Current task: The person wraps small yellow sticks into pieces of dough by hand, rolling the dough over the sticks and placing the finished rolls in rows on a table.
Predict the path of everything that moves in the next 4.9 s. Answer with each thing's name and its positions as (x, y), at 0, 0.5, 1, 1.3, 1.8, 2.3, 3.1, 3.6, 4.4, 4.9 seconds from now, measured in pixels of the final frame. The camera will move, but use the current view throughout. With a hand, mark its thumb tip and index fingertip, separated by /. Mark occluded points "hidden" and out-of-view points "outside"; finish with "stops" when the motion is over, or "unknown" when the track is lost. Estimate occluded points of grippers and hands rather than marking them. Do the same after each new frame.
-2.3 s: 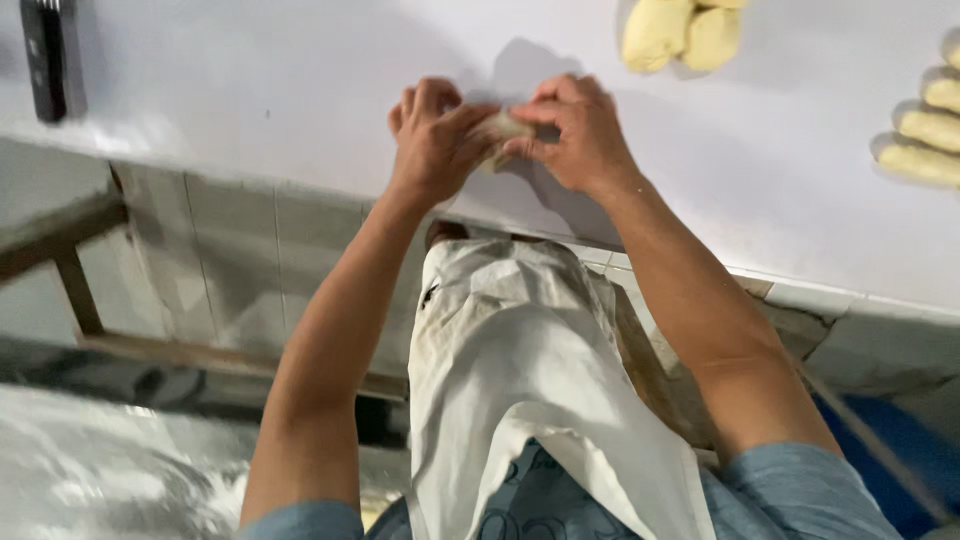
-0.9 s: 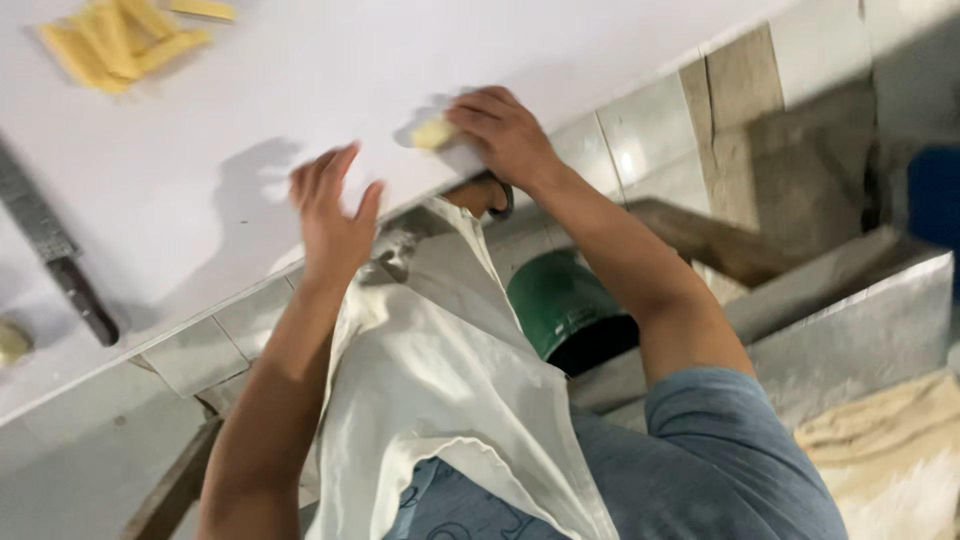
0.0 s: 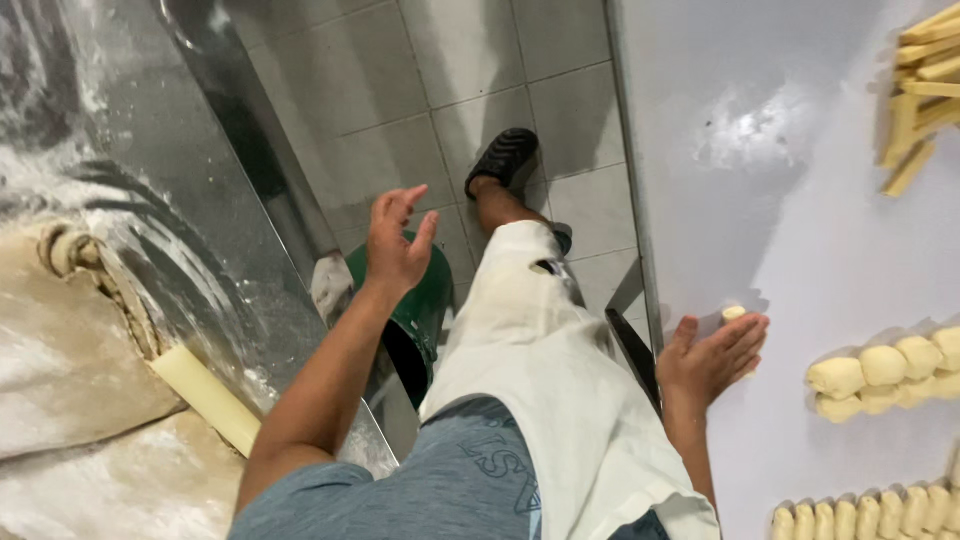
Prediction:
pale dough piece: (739, 336) (720, 333) (765, 369) (831, 427) outside outside outside stops
pale dough piece: hidden hidden outside outside outside outside (912, 358) (871, 300) (947, 320) (927, 344)
left hand: (436, 220)/(425, 191) (454, 183)/(450, 158) (719, 333)/(763, 323) (786, 392)/(818, 383) (949, 455)/outside (952, 445)/outside (758, 296)/(773, 293) (747, 317)/(792, 303) (778, 297)/(800, 297) (683, 319)/(712, 303)
right hand: (699, 309)/(769, 309) (676, 308)/(752, 314) (711, 366)/(776, 363) (773, 408)/(804, 403) (954, 497)/outside (955, 476)/outside (875, 350)/(883, 352) (849, 241)/(901, 243) (854, 264)/(867, 261) (743, 319)/(753, 307)

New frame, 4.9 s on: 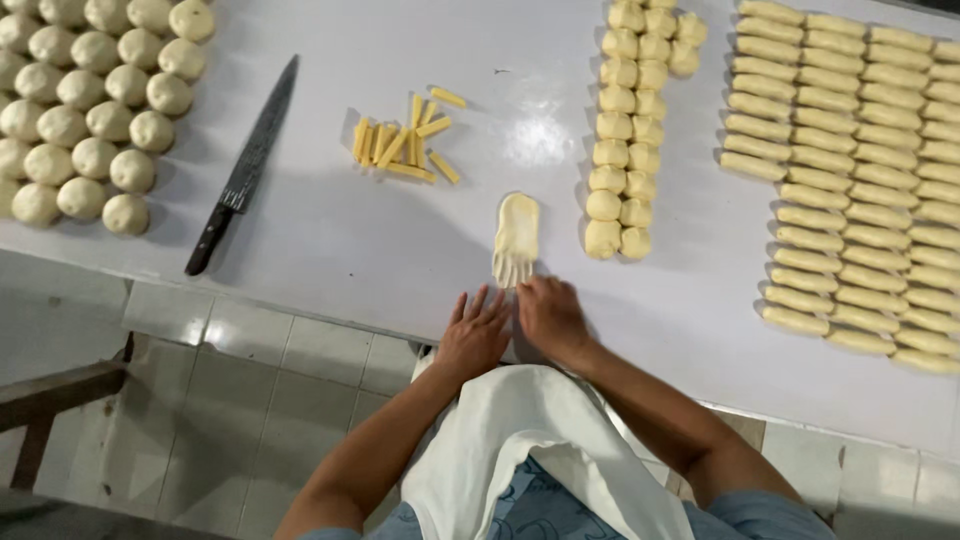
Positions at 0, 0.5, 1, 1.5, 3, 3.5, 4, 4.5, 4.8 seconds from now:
pale dough piece: (516, 239) (516, 239) (538, 252) (528, 256) (502, 280) (512, 230) (526, 250) (517, 271) (503, 261)
small yellow stick: (446, 168) (476, 166) (543, 219) hidden hidden hidden hidden hidden hidden
left hand: (504, 335)/(505, 307) (473, 297)/(473, 291) (536, 221)/(534, 217) (524, 240)/(520, 227) (504, 303)/(499, 251) (449, 330)/(422, 292) (427, 315)/(399, 281) (499, 294)/(497, 271) (478, 279)/(475, 251)
right hand: (520, 297)/(520, 282) (490, 176)/(490, 169) (551, 226)/(553, 205) (541, 247)/(540, 230) (535, 289)/(532, 263) (489, 206)/(520, 161) (503, 279)/(533, 235) (532, 303)/(580, 261) (518, 286)/(528, 247)

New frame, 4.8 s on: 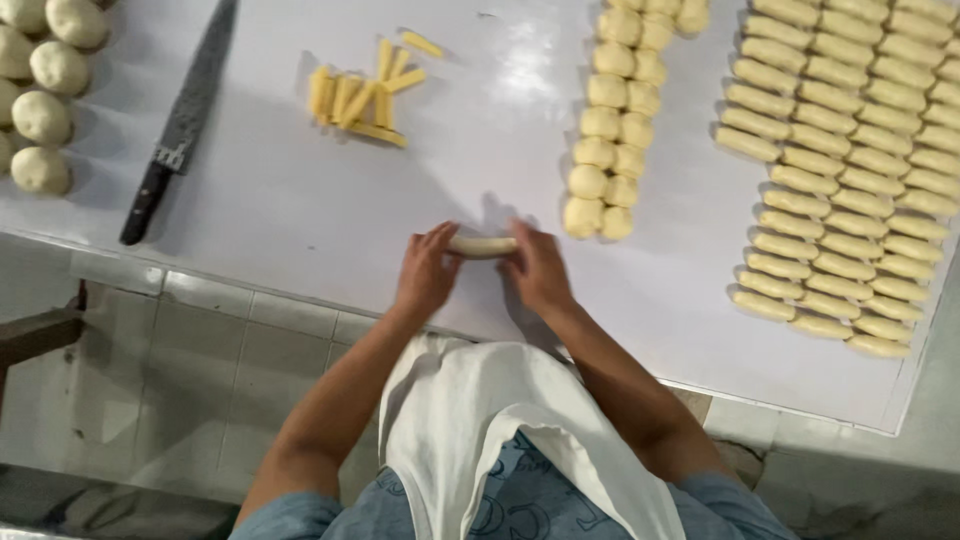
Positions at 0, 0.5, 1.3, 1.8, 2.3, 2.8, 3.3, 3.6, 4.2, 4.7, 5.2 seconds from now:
pale dough piece: (483, 246) (734, 197) (782, 163) (751, 149) (716, 133) stops
pale dough piece: (691, 18) (691, 18) (691, 18) (707, 19) (502, 206) (517, 220) (477, 202) stops
pale dough ball: outside outside outside outside (486, 200) (372, 220) (322, 180) stops
small yellow stick: hidden hidden hidden hidden hidden hidden hidden hidden hidden (361, 114) (482, 190)
left hand: (454, 258)/(451, 228) (670, 205)/(668, 190) (700, 173)/(705, 139) (554, 291)/(557, 275) (418, 264)/(422, 250) (393, 229)/(392, 215) (479, 260)/(486, 227) (493, 264)/(493, 223) (472, 251)/(477, 229) (367, 139)/(375, 114) (479, 184)/(476, 184)
right hand: (496, 265)/(508, 225) (699, 218)/(705, 203) (735, 195)/(749, 172) (673, 39)/outside (499, 206)/(510, 208) (543, 213)/(542, 213) (480, 170)/(511, 153) (447, 160)/(476, 106) (491, 215)/(490, 207) (476, 269)/(484, 245) (492, 194)/(495, 187)

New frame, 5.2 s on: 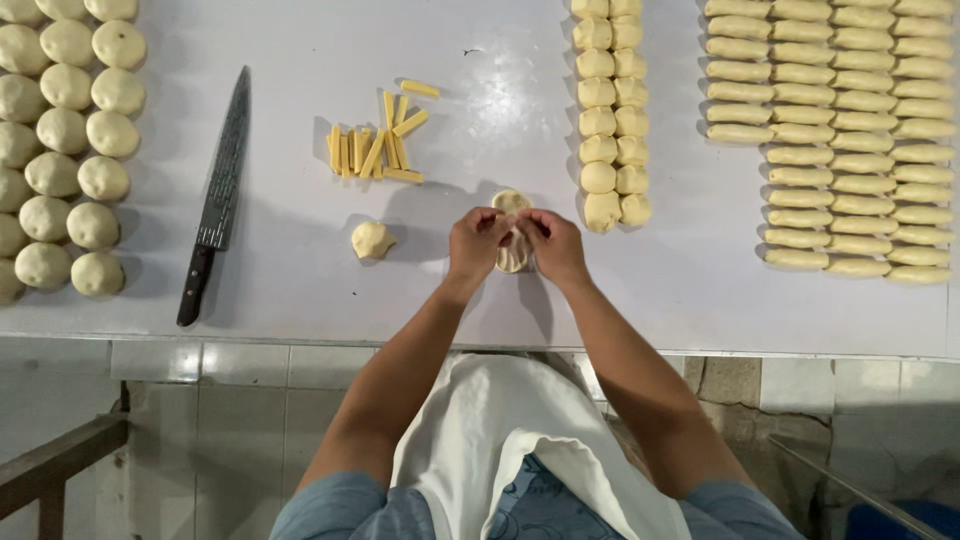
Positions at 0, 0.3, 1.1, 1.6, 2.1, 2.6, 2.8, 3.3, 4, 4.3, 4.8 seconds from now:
pale dough piece: (511, 233) (516, 237) (515, 239) (514, 245) (509, 279) (508, 267) (504, 237) (507, 255) (518, 266) (638, 230) (740, 161)
left hand: (509, 216)/(505, 215) (507, 207)/(495, 194) (512, 243)/(506, 219) (511, 259)/(507, 236) (508, 289)/(505, 265) (471, 304)/(455, 272) (469, 309)/(456, 278) (451, 340)/(435, 310) (498, 282)/(494, 258) (578, 246)/(576, 232) (671, 171)/(668, 164)
right hand: (522, 222)/(523, 215) (530, 204)/(528, 192) (531, 244)/(540, 218) (527, 262)/(535, 232) (526, 289)/(525, 263) (500, 310)/(512, 267) (480, 241)/(512, 193) (478, 296)/(506, 242) (537, 275)/(531, 247) (628, 242)/(633, 223) (711, 178)/(715, 166)

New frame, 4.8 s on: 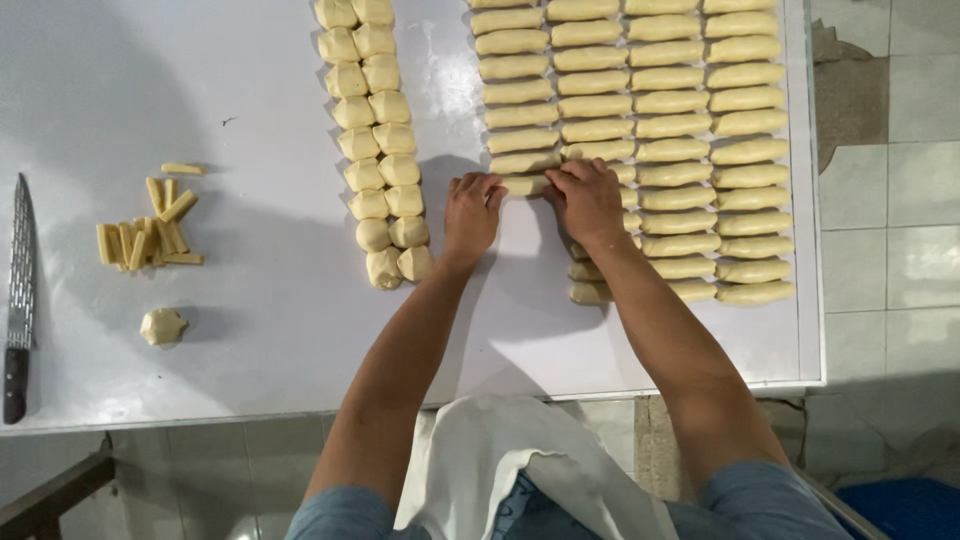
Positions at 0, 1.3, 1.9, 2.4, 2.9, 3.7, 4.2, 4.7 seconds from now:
pale dough piece: (525, 186) (504, 166) stops
pale dough piece: (415, 262) (283, 299) (313, 325) (312, 285) (320, 280) (318, 283) (321, 288) (328, 283)
small yellow stick: hidden hidden hidden hidden (138, 215) (313, 255) hidden hidden
left hand: (503, 187)/(500, 179) (335, 342)/(323, 308) (336, 353)/(331, 334) (332, 359)/(323, 334) (172, 236)/(160, 229) (314, 273)/(296, 241) (314, 273)/(311, 266) (324, 288)/(312, 263)
right hand: (548, 187)/(550, 174) (283, 274)/(294, 235) (281, 289)/(265, 262) (347, 351)/(335, 330) (358, 329)/(352, 317) (317, 241)/(322, 226) (325, 261)/(326, 251) (357, 282)/(351, 262)

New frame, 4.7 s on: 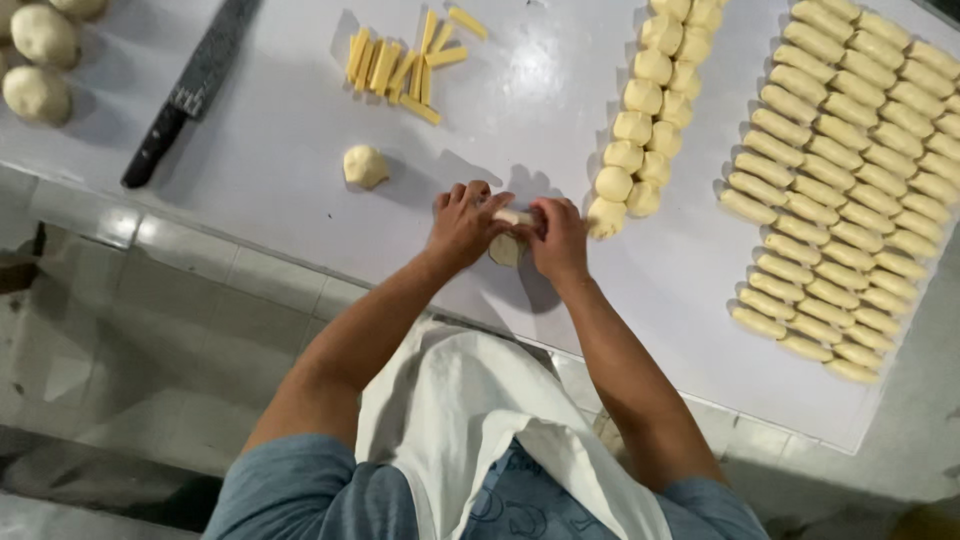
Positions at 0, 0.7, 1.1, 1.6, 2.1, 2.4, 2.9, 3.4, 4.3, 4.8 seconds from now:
pale dough piece: (510, 229) (503, 250) (502, 258) (533, 177) (549, 209) (519, 240) (564, 245) (723, 237) (720, 215) (720, 215)
pale dough piece: (605, 218) (605, 218) (605, 218) (605, 218) (605, 218) (605, 218) (605, 218) (605, 218) (575, 206) (571, 211)
left hand: (506, 233)/(507, 204) (496, 269)/(494, 239) (494, 283)/(488, 226) (433, 325)/(407, 284) (429, 309)/(404, 267) (467, 268)/(469, 233) (540, 256)/(541, 226) (687, 237)/(693, 220) (473, 206)/(473, 196) (392, 224)/(392, 214)
right hand: (526, 241)/(535, 221) (508, 267)/(514, 243) (521, 272)/(523, 240) (509, 133)/(558, 93) (495, 179)/(541, 138) (485, 279)/(524, 221) (574, 266)/(589, 241) (717, 254)/(729, 237) (575, 230)/(587, 204) (562, 238)/(570, 217)

